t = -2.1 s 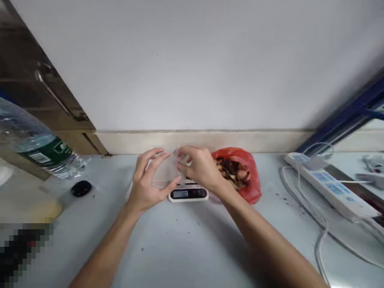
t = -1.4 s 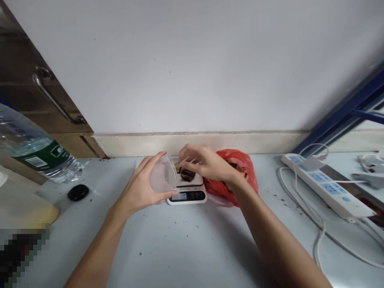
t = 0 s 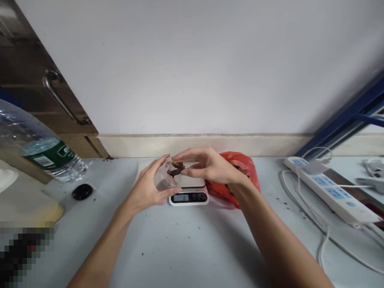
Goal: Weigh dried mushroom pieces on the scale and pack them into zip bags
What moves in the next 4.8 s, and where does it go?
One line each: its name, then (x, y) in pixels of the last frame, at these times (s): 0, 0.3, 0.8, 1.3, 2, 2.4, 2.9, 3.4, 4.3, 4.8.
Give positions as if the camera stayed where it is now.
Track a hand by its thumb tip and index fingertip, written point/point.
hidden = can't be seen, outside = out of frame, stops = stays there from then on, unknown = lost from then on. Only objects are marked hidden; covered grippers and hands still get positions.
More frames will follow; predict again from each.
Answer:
clear zip bag: (164, 178) (165, 176) (165, 178) (166, 179) (166, 178) (173, 176) (196, 168) (182, 173) (181, 170) (187, 167)
dark dried mushroom piece: (176, 169) (161, 183) (160, 185) (161, 185) (163, 190) (165, 196) (207, 177) (182, 182) (176, 179) (183, 177)
brown dried mushroom piece: (183, 170) (185, 171) (187, 172) (189, 171) (170, 174) (176, 188) (208, 172) (187, 177) (183, 175) (190, 173)
left hand: (183, 187)/(170, 154) (179, 181)/(167, 153) (179, 186)/(169, 157) (177, 186)/(170, 157) (181, 187)/(174, 154) (179, 147)/(201, 153) (179, 155)/(176, 163) (172, 156)/(173, 165) (161, 153)/(153, 162) (169, 148)/(166, 153)
right hand: (182, 176)/(170, 165) (184, 161)/(177, 160) (197, 171)/(189, 175) (189, 173)/(188, 179) (186, 173)/(181, 171) (202, 164)/(200, 158) (200, 149)/(207, 151) (193, 161)/(191, 156) (200, 152)/(199, 158) (203, 152)/(209, 157)

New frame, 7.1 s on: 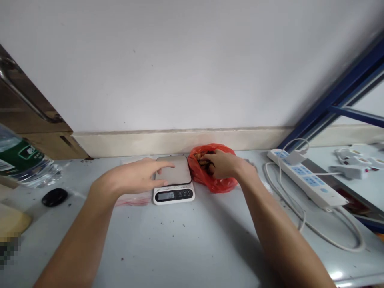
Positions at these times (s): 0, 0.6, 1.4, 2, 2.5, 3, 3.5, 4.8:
clear zip bag: hidden hidden hidden (130, 183) (130, 183) (130, 183) (133, 171) (143, 173)
curled dried mushroom pieces: hidden (211, 162) (174, 173) (174, 174) (174, 174) (174, 174) (174, 174) (179, 172)
left hand: (167, 181)/(170, 167) (163, 178)/(167, 164) (150, 171)/(155, 158) (138, 179)/(142, 175) (132, 189)/(141, 181) (125, 182)/(137, 179) (147, 156)/(147, 152) (151, 182)/(155, 161)
right hand: (215, 173)/(199, 160) (225, 167)/(204, 162) (188, 173)/(179, 183) (191, 167)/(186, 172) (194, 160)/(186, 164) (200, 157)/(192, 159) (163, 164)/(160, 167) (182, 177)/(177, 179)

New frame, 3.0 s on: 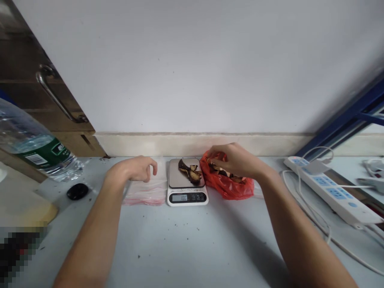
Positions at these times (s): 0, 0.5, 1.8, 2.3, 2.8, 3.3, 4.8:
clear zip bag: (146, 182) (152, 170) (159, 173) (167, 174) (158, 167) (154, 169) (191, 174)
curled dried mushroom pieces: (194, 174) (194, 174) (193, 174) (188, 161) (149, 181) (139, 182) (203, 183)
dark dried mushroom strip: (182, 166) (182, 166) (182, 166) (182, 166) (182, 166) (188, 166) (191, 190)
left hand: (142, 181)/(152, 178) (166, 156)/(165, 152) (168, 183)/(170, 162) (179, 185)/(179, 167) (172, 173)/(171, 153) (165, 175)/(166, 154) (182, 154)/(182, 159)
right hand: (215, 160)/(207, 162) (181, 166)/(177, 168) (197, 179)/(192, 181) (183, 171)/(179, 159) (188, 155)/(180, 154) (191, 171)/(186, 174) (191, 158)/(206, 161)

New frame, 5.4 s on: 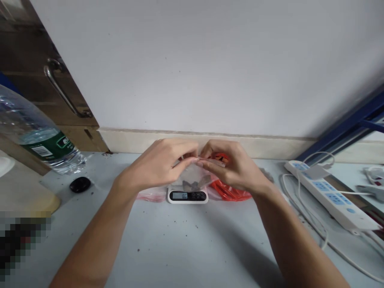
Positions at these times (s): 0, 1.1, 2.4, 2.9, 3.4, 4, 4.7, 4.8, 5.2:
clear zip bag: (193, 176) (192, 169) (271, 186) stops
curled dried mushroom pieces: (199, 183) (197, 174) hidden hidden hidden hidden hidden hidden hidden
tan dried mushroom pieces: hidden hidden hidden hidden hidden (219, 158) (185, 166) stops
left hand: (193, 157)/(188, 168) (177, 148)/(172, 157) (213, 181)/(213, 187) (195, 176)/(195, 176) (192, 177)/(194, 179) (171, 168)/(174, 161) (156, 179)/(160, 168) (154, 185)/(158, 174) (144, 182)/(154, 181)
right hand: (193, 162)/(204, 168) (207, 152)/(226, 158) (255, 188)/(248, 174) (235, 177)/(221, 164) (234, 174)/(224, 167) (213, 163)/(208, 162) (191, 176)/(175, 160) (192, 174)/(177, 159) (203, 155)/(194, 149)

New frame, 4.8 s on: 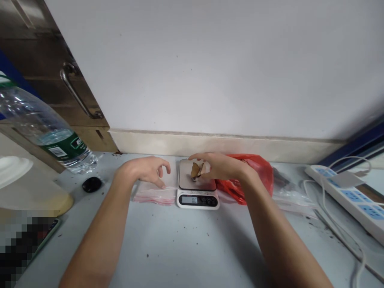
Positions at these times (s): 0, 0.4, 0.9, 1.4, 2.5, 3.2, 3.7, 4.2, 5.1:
clear zip bag: (156, 186) (156, 186) (156, 186) (156, 186) (156, 186) (156, 186) (156, 186) (158, 176) (185, 166)
pale dried mushroom pieces: hidden hidden hidden (239, 170) (208, 177) stops
left hand: (164, 188)/(167, 176) (154, 184)/(163, 184) (153, 170)/(158, 169) (151, 175)/(160, 173) (151, 177)/(160, 175) (152, 178)/(161, 175) (154, 176)/(161, 175) (170, 160)/(166, 155) (189, 177)/(195, 140)
right hand: (203, 178)/(187, 161) (215, 158)/(204, 150) (235, 170)/(229, 169) (235, 166)/(233, 164) (220, 164)/(212, 162) (231, 170)/(221, 169) (237, 154)/(224, 157) (187, 169)/(174, 167) (188, 153)/(192, 155)

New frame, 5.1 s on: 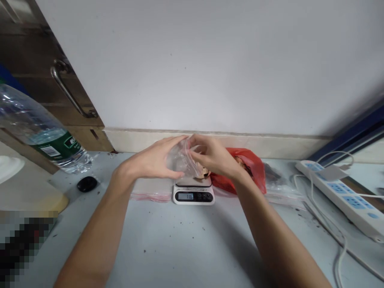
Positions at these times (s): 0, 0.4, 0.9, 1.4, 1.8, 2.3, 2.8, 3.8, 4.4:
clear zip bag: (180, 162) (157, 174) (154, 173) (165, 170) (172, 160) (157, 163) stops
tan dried mushroom pieces: (192, 166) (192, 166) (192, 166) (192, 166) (192, 166) (192, 166) (192, 166) (201, 142) (192, 159)
left hand: (184, 174)/(190, 138) (165, 159)/(171, 149) (161, 157)/(167, 146) (171, 156)/(177, 144) (184, 177)/(182, 128) (166, 168)/(166, 143) (167, 169)/(167, 146) (166, 170)/(167, 151) (166, 171)/(167, 151)
right hand: (183, 151)/(187, 152) (223, 165)/(219, 159) (237, 163)/(230, 158) (189, 166)/(180, 168) (172, 155)/(181, 161) (202, 157)/(202, 155) (188, 164)/(188, 166) (202, 135)/(204, 142) (190, 153)/(194, 157)

